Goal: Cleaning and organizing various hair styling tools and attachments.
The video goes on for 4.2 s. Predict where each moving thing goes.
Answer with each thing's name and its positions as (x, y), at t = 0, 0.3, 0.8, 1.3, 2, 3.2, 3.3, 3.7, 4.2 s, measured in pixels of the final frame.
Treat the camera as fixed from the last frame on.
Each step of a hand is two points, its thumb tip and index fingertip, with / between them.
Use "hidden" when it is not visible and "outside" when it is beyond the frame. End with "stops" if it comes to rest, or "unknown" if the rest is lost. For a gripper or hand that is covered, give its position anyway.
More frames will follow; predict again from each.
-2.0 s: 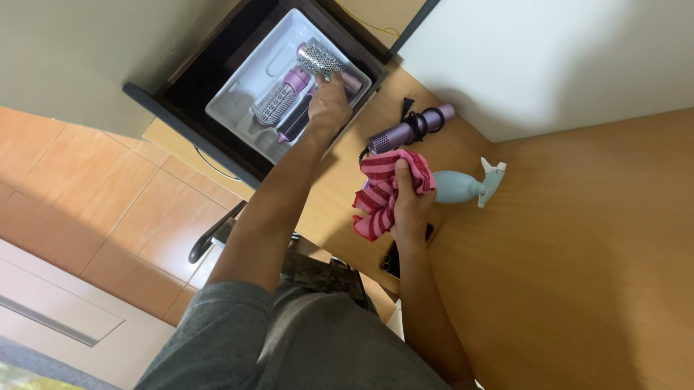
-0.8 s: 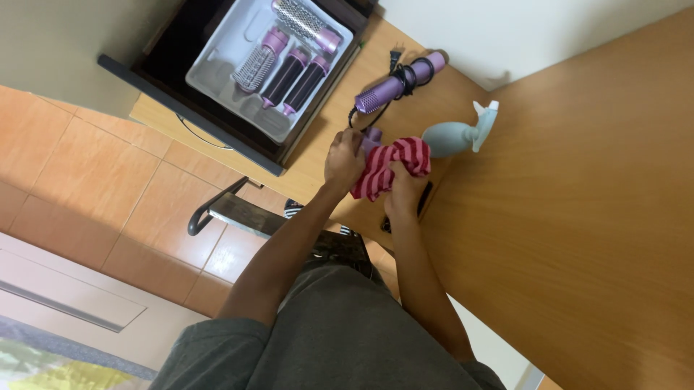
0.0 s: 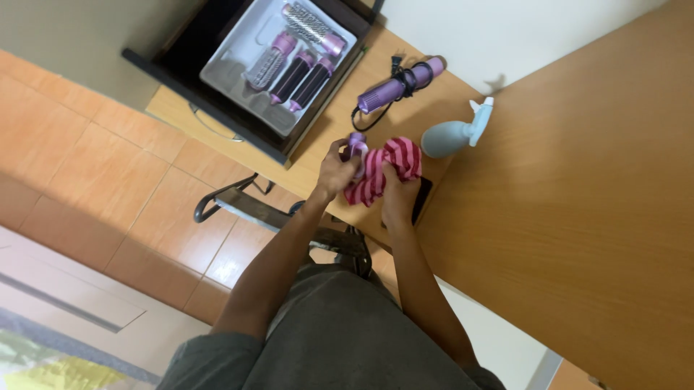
pink striped cloth: (385, 168) (330, 151) (296, 137) (285, 112) (305, 123) (296, 108) (257, 134) (260, 145) (285, 139)
purple dryer nozzle attachment: (357, 153) (326, 146) (247, 130) (257, 124) (257, 110) (275, 116) (240, 94) (243, 89) (267, 116)
left hand: (358, 157)/(347, 140) (332, 151)/(331, 134) (211, 120)/(253, 110) (225, 107)/(253, 92) (270, 116)/(261, 78) (252, 103)/(282, 79) (211, 87)/(253, 67) (211, 86)/(256, 69) (236, 89)/(263, 77)
right hand: (386, 164)/(395, 154) (314, 170)/(326, 137) (302, 133)/(307, 109) (269, 115)/(271, 89) (308, 125)/(309, 91) (282, 131)/(285, 83) (253, 166)/(258, 110) (255, 173)/(262, 122) (273, 159)/(277, 110)

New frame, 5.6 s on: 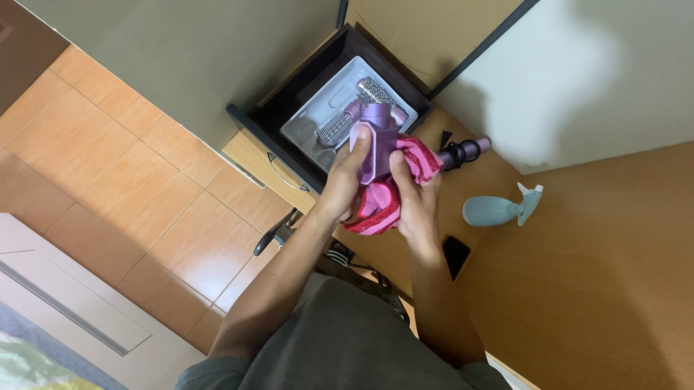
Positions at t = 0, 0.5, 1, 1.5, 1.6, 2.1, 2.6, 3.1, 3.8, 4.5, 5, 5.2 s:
pink striped cloth: (390, 190) (421, 155) (414, 154) (383, 193) (387, 196) (407, 187) (378, 190) (380, 194) (389, 191) (388, 196) (441, 134) (395, 152)
purple dryer nozzle attachment: (374, 143) (357, 130) (371, 157) (370, 145) (369, 149) (361, 145) (364, 145) (362, 151) (365, 150) (327, 127) (352, 135) (370, 154)
left hand: (361, 131)/(385, 128) (319, 113)/(355, 98) (356, 132)/(388, 136) (367, 133)/(375, 109) (365, 138)/(377, 116) (349, 121)/(367, 105) (358, 132)/(371, 110) (358, 140)/(369, 116) (361, 138)/(371, 115) (310, 104)/(323, 85) (345, 117)/(349, 96) (400, 156)/(394, 116)
right hand: (401, 154)/(400, 141) (414, 156)/(430, 132) (400, 157)/(410, 136) (376, 185)/(372, 159) (382, 184)/(375, 155) (396, 175)/(397, 148) (379, 192)/(373, 150) (376, 196)/(366, 159) (377, 190)/(370, 172) (394, 195)/(379, 161) (472, 146)/(449, 115) (392, 166)/(405, 127)

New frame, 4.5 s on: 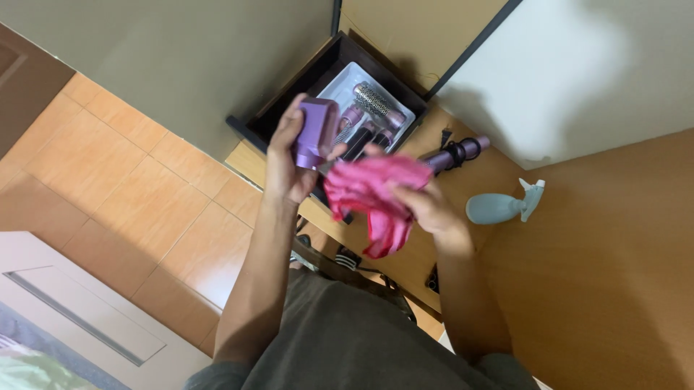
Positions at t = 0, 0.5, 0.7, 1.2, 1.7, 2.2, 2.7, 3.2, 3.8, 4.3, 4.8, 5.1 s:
pink striped cloth: (376, 195) (425, 131) (378, 151) (414, 155) (425, 163) (398, 188) (384, 195) (399, 183) (397, 192) (411, 196) (402, 177) (403, 182)
purple dryer nozzle attachment: (314, 132) (337, 138) (357, 155) (371, 152) (348, 151) (357, 158) (327, 151) (377, 181) (378, 147) (383, 164) (333, 150) (336, 158)
left hand: (295, 111)/(308, 92) (329, 121)/(333, 101) (387, 155)/(378, 117) (375, 157)/(368, 124) (319, 138)/(336, 131) (337, 128)/(351, 112) (300, 115)/(342, 106) (384, 163)/(391, 135) (392, 149)/(387, 133) (396, 167)/(393, 139) (336, 143)/(317, 133) (333, 158)/(323, 137)
right hand: (382, 193)/(365, 161) (455, 140)/(432, 111) (376, 165)/(386, 126) (421, 148)/(419, 126) (438, 139)/(438, 130) (393, 174)/(394, 159) (387, 189)/(389, 170) (395, 170)/(403, 132) (389, 183)/(404, 155) (418, 165)/(416, 159) (408, 151)/(406, 146) (409, 157)/(411, 149)

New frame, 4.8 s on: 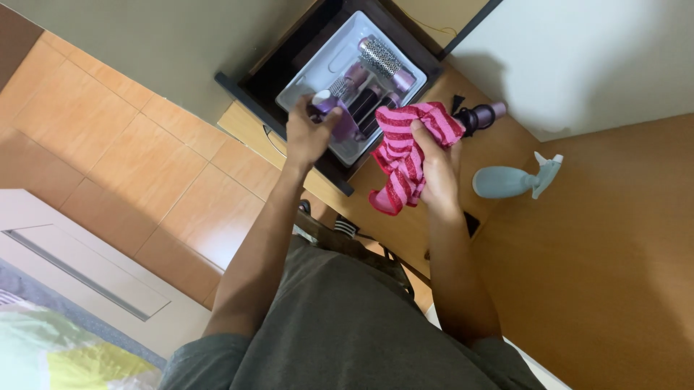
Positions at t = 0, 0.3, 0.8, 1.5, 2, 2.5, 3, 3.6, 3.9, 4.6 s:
pink striped cloth: (410, 149) (410, 154) (410, 157) (409, 161) (408, 160) (408, 160) (405, 158) (370, 137) (384, 150) (415, 152)
purple dryer nozzle attachment: (336, 117) (339, 126) (342, 140) (339, 138) (337, 140) (332, 140) (341, 144) (343, 138) (344, 140) (337, 131)
left hand: (339, 109)/(319, 98) (336, 125)/(326, 102) (339, 131)/(332, 121) (327, 130)/(334, 121) (329, 123)/(329, 124) (325, 121)/(326, 121) (341, 144)/(329, 121) (332, 145)/(333, 122) (334, 144)/(333, 119) (411, 146)/(409, 141)
right hand: (418, 121)/(415, 115) (418, 127)/(420, 118) (419, 131)/(423, 122) (416, 135)/(416, 127) (418, 132)/(418, 125) (418, 133)/(419, 125) (415, 132)/(416, 124) (380, 111)/(379, 103) (397, 127)/(395, 122) (434, 129)/(447, 140)

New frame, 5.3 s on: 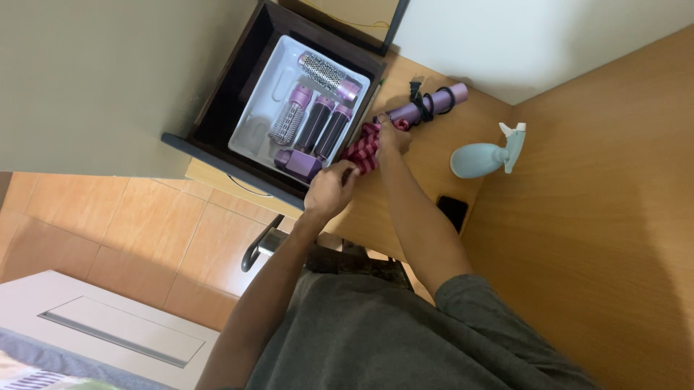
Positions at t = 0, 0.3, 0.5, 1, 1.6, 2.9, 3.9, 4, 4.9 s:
pink striped cloth: (367, 146) (371, 157) (367, 182) (310, 266) (144, 375) (86, 382) (47, 389) (38, 383) outside
purple hair styler handle with black cord: (426, 106) (408, 99) (410, 99) (231, 178) (25, 347) outside (21, 382) (49, 369) outside
left hand: (357, 171)/(354, 167) (348, 162)/(346, 158) (344, 152)/(342, 146) (273, 217)/(270, 196) (34, 371)/(95, 300) outside/(19, 325) outside/(77, 366) outside/(81, 348) outside
right hand: (381, 114)/(392, 127) (387, 129)/(392, 132) (381, 148)/(386, 149) (298, 240)/(302, 226) (102, 354)/(78, 344) (5, 388)/outside outside outside outside

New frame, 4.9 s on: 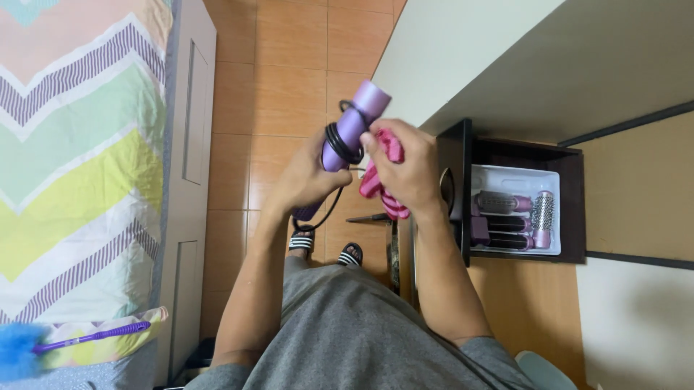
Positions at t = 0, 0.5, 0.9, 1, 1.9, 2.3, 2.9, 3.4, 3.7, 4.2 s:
pink striped cloth: (384, 173) (417, 148) (394, 176) (383, 185) (386, 163) (381, 191) (412, 158) (423, 244) (467, 279) (576, 289)
purple hair styler handle with black cord: (342, 146) (316, 147) (302, 145) (313, 149) (317, 158) (340, 167) (343, 187) (482, 145) (561, 187) (590, 242)
left hand: (347, 176)/(345, 140) (321, 177)/(310, 127) (315, 178)/(310, 144) (324, 180)/(317, 145) (316, 190)/(328, 152) (356, 155)/(358, 141) (348, 219)/(360, 172) (502, 144)/(501, 125) (590, 181)/(581, 165) (595, 240)/(604, 222)
right hand: (367, 136)/(373, 129) (453, 102)/(445, 106) (387, 141)/(394, 96) (364, 154)/(366, 99) (413, 101)/(400, 112) (370, 155)/(379, 100) (416, 103)/(415, 101) (424, 195)/(424, 194) (496, 238)/(494, 217) (592, 275)/(664, 279)

